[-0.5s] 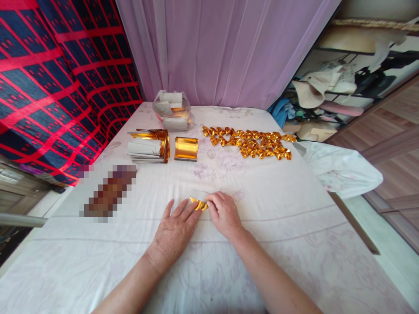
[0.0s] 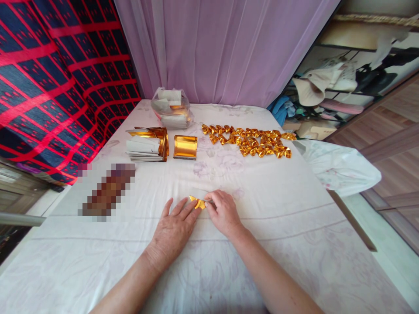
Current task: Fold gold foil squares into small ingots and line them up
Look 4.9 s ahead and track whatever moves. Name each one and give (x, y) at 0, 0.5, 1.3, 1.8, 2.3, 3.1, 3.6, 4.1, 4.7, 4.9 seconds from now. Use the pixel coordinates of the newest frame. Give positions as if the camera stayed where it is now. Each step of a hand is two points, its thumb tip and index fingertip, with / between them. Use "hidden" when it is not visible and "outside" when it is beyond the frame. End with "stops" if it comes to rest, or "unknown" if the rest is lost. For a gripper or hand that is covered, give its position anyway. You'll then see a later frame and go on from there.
left hand: (191, 218)/(201, 209) (192, 218)/(201, 209) (189, 216)/(198, 208) (186, 214)/(197, 208) (183, 213)/(197, 207) (185, 215)/(201, 207) (187, 213)/(201, 207) (192, 215)/(202, 208) (197, 208)/(200, 203) (197, 209)/(199, 204)
right hand: (209, 201)/(205, 202) (213, 202)/(205, 202) (206, 213)/(196, 209) (204, 216)/(196, 211) (203, 217)/(199, 213) (212, 215)/(203, 207) (208, 217)/(203, 205) (215, 213)/(209, 201) (208, 211)/(203, 205) (209, 211)/(203, 205)

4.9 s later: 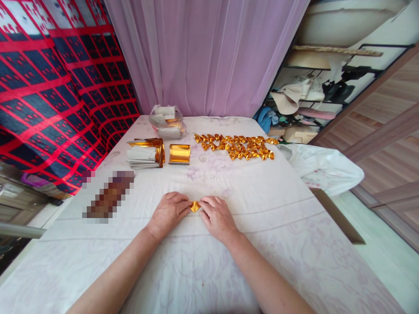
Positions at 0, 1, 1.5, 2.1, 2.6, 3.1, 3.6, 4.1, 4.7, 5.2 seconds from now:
right hand: (201, 211)/(196, 205) (202, 210)/(197, 206) (201, 208)/(197, 207) (201, 205)/(200, 208) (203, 201)/(202, 205) (203, 200)/(203, 204) (204, 201)/(203, 204) (204, 201)/(203, 204) (204, 201)/(203, 203) (197, 204)/(199, 205)

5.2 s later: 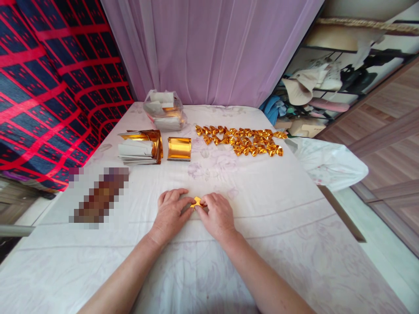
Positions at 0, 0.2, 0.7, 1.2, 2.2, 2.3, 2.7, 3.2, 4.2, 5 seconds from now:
partly folded gold foil square: (196, 202) (196, 203) (198, 203) (199, 203) (199, 210) (199, 211) (199, 213) (199, 208) (199, 204) (199, 202)
right hand: (199, 204)/(201, 205) (201, 204)/(202, 205) (215, 201)/(213, 203) (212, 203)/(209, 204) (208, 210)/(203, 210) (207, 212)/(202, 212) (206, 214)/(201, 212) (204, 211)/(202, 211) (208, 205)/(207, 208) (207, 204)/(206, 207)

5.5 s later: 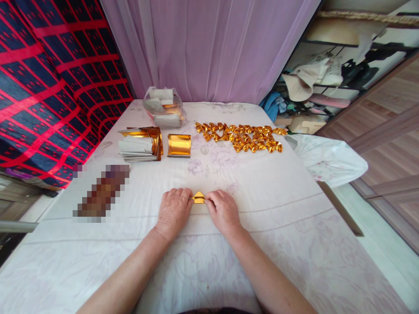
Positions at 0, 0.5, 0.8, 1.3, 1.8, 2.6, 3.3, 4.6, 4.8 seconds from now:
left hand: (191, 199)/(190, 198) (191, 199)/(193, 200) (191, 199)/(195, 197) (192, 200)/(196, 195) (189, 204)/(198, 197) (188, 215)/(194, 205) (190, 215)/(193, 204) (196, 209)/(197, 204) (197, 205)/(197, 204)
right hand: (208, 199)/(206, 202) (201, 200)/(206, 200) (206, 200)/(205, 201) (209, 201)/(201, 194) (208, 203)/(200, 195) (205, 207)/(200, 199) (204, 202)/(198, 196) (216, 205)/(211, 200) (211, 204)/(207, 201)

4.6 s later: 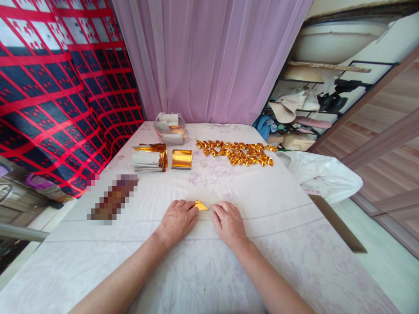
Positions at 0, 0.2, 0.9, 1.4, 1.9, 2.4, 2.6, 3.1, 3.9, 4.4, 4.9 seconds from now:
left hand: (196, 215)/(197, 212) (197, 211)/(196, 211) (193, 207)/(195, 201) (193, 208)/(195, 204) (189, 210)/(194, 209) (192, 204)/(198, 207) (192, 201)/(201, 200) (198, 220)/(202, 210) (195, 218)/(201, 211) (195, 217)/(200, 215) (194, 218)/(200, 218)
right hand: (214, 212)/(209, 208) (209, 211)/(206, 209) (209, 212)/(204, 210) (210, 212)/(204, 211) (217, 214)/(207, 207) (218, 215)/(205, 208) (212, 214)/(204, 212) (209, 215)/(203, 214) (207, 214)/(204, 218) (206, 214)/(204, 215) (205, 212)/(204, 213)

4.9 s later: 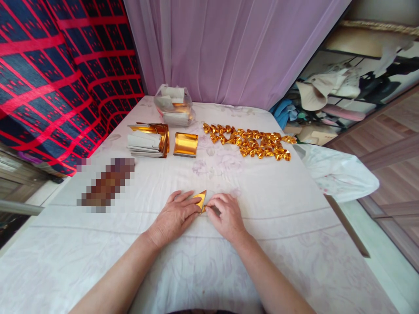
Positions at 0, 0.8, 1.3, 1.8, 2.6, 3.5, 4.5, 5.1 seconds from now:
left hand: (196, 213)/(202, 213) (196, 217)/(203, 213) (197, 217)/(203, 213) (195, 216)/(202, 212) (193, 216)/(201, 213) (191, 218)/(200, 215) (197, 217)/(201, 213) (196, 208)/(197, 202)
right hand: (208, 206)/(207, 208) (208, 206)/(207, 208) (208, 205)/(208, 208) (209, 205)/(206, 206) (210, 206)/(206, 205) (211, 205)/(207, 206) (223, 204)/(212, 194) (217, 204)/(211, 205)

